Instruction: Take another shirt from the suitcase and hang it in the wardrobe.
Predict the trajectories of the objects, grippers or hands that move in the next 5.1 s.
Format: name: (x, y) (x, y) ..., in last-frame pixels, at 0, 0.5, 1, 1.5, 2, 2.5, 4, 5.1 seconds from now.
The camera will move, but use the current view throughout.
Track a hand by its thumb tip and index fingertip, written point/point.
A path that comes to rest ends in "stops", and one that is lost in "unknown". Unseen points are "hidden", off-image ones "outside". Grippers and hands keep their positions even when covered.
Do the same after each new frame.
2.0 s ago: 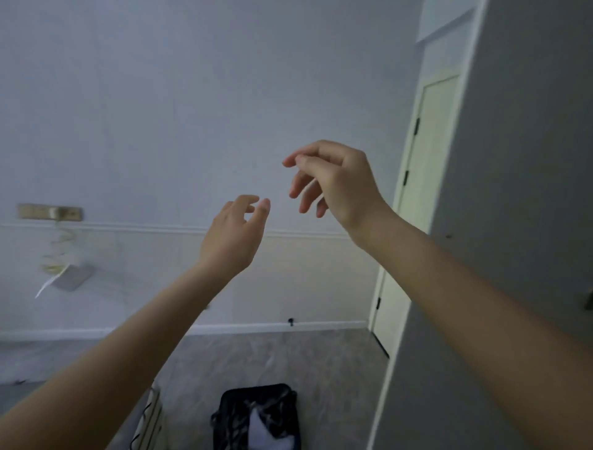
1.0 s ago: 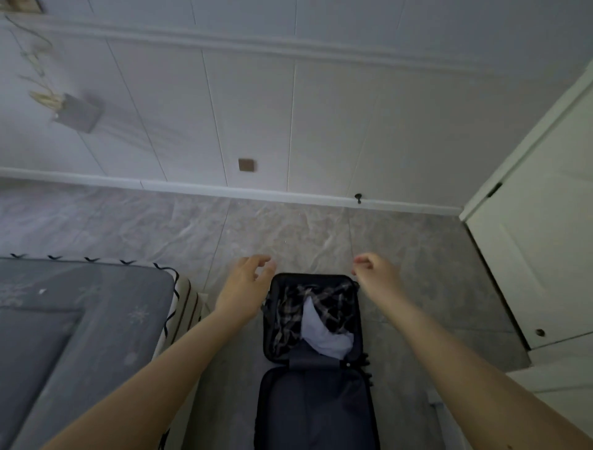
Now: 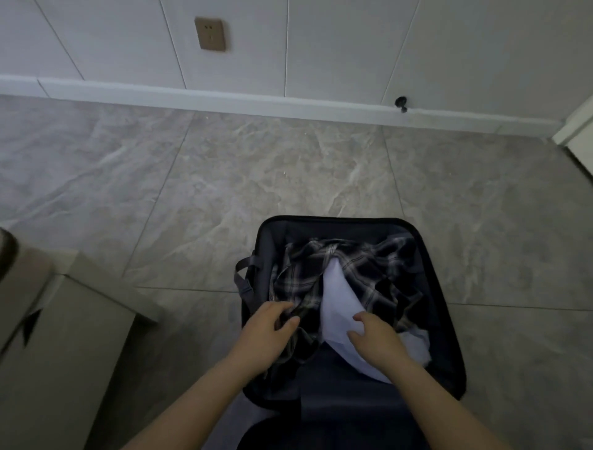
light lavender shirt: (345, 320) (346, 317) (392, 157) hidden hidden hidden hidden hidden
left hand: (297, 314)/(293, 298) (296, 333)/(297, 319) (341, 232)/(328, 189) unknown
right hand: (347, 327)/(354, 311) (362, 308)/(356, 308) (458, 22)/(448, 14) unknown

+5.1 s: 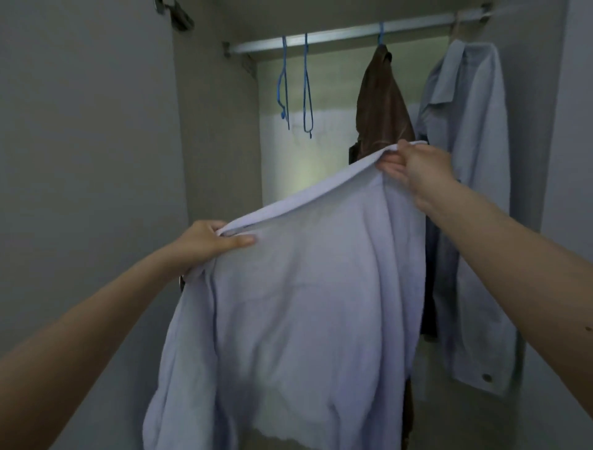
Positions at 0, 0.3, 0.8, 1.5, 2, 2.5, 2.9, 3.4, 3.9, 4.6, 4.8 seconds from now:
light lavender shirt: (306, 306) (292, 300) (320, 280) (269, 252) (266, 209) (262, 211) (261, 252) (239, 390) outside hidden hidden
blue wire hanger: (308, 97) (308, 97) (308, 97) (308, 97) (305, 92) (305, 82) (315, 137) (298, 266) (274, 367) outside outside
left hand: (254, 237)/(245, 245) (225, 200)/(212, 217) (240, 185)/(248, 184) (259, 165)/(264, 181) (260, 139)/(265, 147) (254, 156)/(255, 166) (245, 180)/(251, 189) (224, 274)/(231, 284) (154, 342)/(177, 357) outside outside
right hand: (400, 144)/(387, 154) (381, 147)/(375, 154) (311, 148)/(298, 152) (286, 149)/(283, 157) (301, 57)/(309, 57) (315, 79)/(308, 76) (337, 142)/(327, 144) (343, 316)/(329, 313) outside outside outside

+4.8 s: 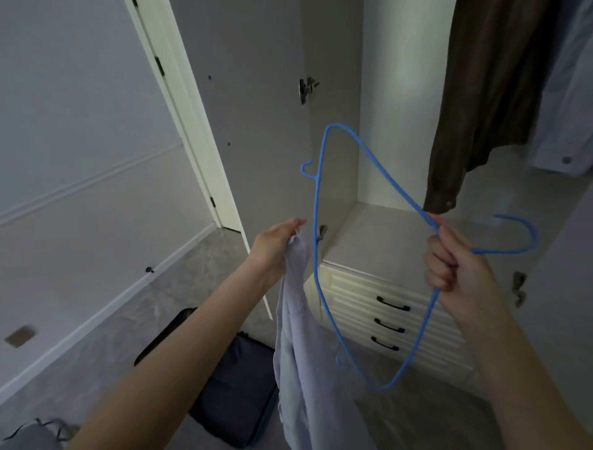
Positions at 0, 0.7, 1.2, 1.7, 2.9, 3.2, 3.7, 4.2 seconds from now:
light lavender shirt: (310, 362) (276, 318) (292, 279) (316, 276) (299, 263) (309, 270) (318, 248) (326, 257)
blue wire hanger: (380, 255) (372, 311) (344, 286) (390, 245) (319, 183) (322, 234) (306, 183) (314, 198)
left hand: (302, 222)/(307, 225) (261, 213)/(265, 227) (303, 188)/(306, 206) (316, 190)/(290, 200) (231, 142)/(216, 170) (244, 181)/(219, 198) (252, 164)/(230, 188) (241, 179)/(240, 194)
right hand: (438, 229)/(426, 216) (396, 274)/(380, 266) (339, 252)/(329, 248) (370, 210)/(359, 213) (376, 223)/(373, 227) (402, 177)/(400, 178) (388, 153)/(384, 137) (396, 166)/(389, 180)

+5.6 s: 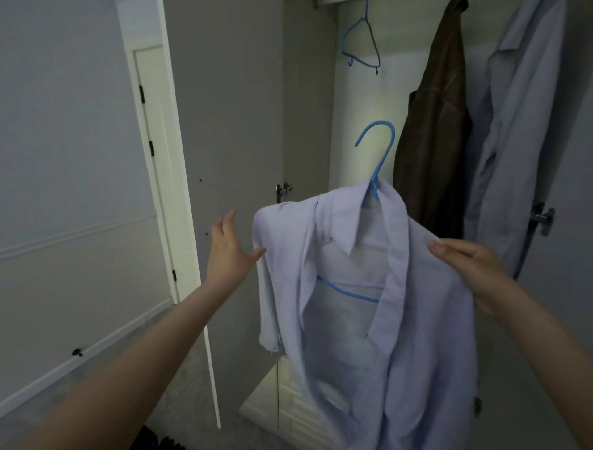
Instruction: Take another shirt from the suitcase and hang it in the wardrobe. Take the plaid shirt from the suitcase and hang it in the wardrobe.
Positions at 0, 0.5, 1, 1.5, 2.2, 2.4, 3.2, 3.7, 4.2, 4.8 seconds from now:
light lavender shirt: (361, 315) (364, 314) (368, 304) (375, 225) (406, 140) (403, 119) (406, 82) (390, 103) (390, 103) hidden
blue wire hanger: (361, 246) (387, 249) (387, 256) (368, 171) (385, 78) (390, 59) outside (398, 8) (398, 8) hidden
left hand: (267, 248)/(232, 211) (231, 229)/(238, 233) (292, 226)/(279, 244) (285, 169)/(291, 174) (337, 121)/(341, 119) (342, 109)/(346, 107) (345, 91)/(349, 87) (323, 83)/(325, 77) (283, 46)/(287, 38) (81, 151)/(78, 136)
right hand: (429, 242)/(426, 240) (462, 249)/(451, 242) (454, 238)/(445, 239) (464, 152)/(458, 149) (448, 42)/(445, 65) (441, 31)/(436, 49) (435, 16)/(436, 15) (380, 30)/(387, 21) (313, 42)/(311, 37) (162, 95)/(151, 94)

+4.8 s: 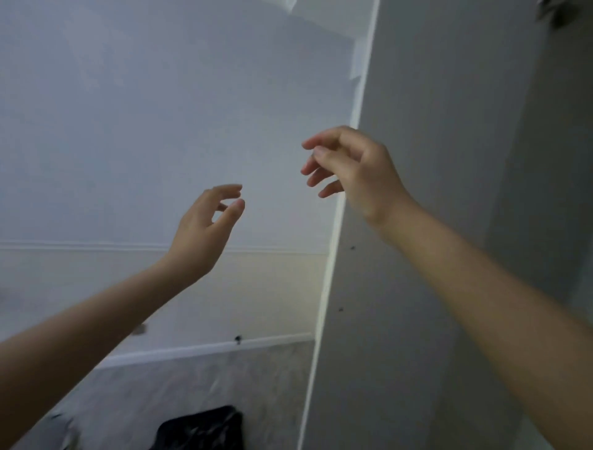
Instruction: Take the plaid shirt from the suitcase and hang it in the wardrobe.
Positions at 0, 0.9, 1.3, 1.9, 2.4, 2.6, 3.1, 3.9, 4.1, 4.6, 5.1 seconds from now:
dark plaid shirt: (204, 436) (204, 436) (204, 436) (204, 436) (204, 436) (204, 436) outside (179, 362) (180, 321) (175, 240) (208, 260)
left hand: (236, 200)/(242, 186) (114, 272)/(124, 278) (135, 298)/(146, 302) (149, 365)/(156, 369) outside outside outside (173, 370)/(165, 360) (175, 334)/(166, 326) (153, 259)/(137, 243) (151, 238)/(161, 245)
right hand: (318, 152)/(304, 151) (191, 265)/(188, 266) (212, 293)/(208, 293) (203, 365)/(206, 364) outside outside outside (193, 316)/(187, 314) (197, 273)/(190, 270) (191, 156)/(181, 150) (241, 102)/(222, 91)

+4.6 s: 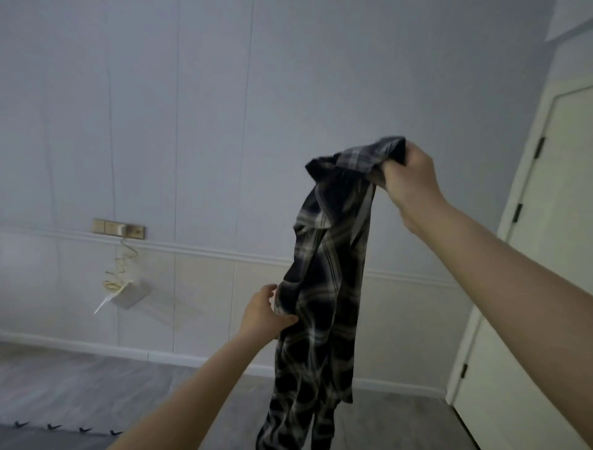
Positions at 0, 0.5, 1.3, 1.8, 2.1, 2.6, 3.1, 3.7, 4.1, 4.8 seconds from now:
dark plaid shirt: (324, 288) (440, 403) hidden hidden hidden hidden hidden hidden hidden hidden
left hand: (296, 315)/(274, 284) (333, 332)/(360, 361) unknown

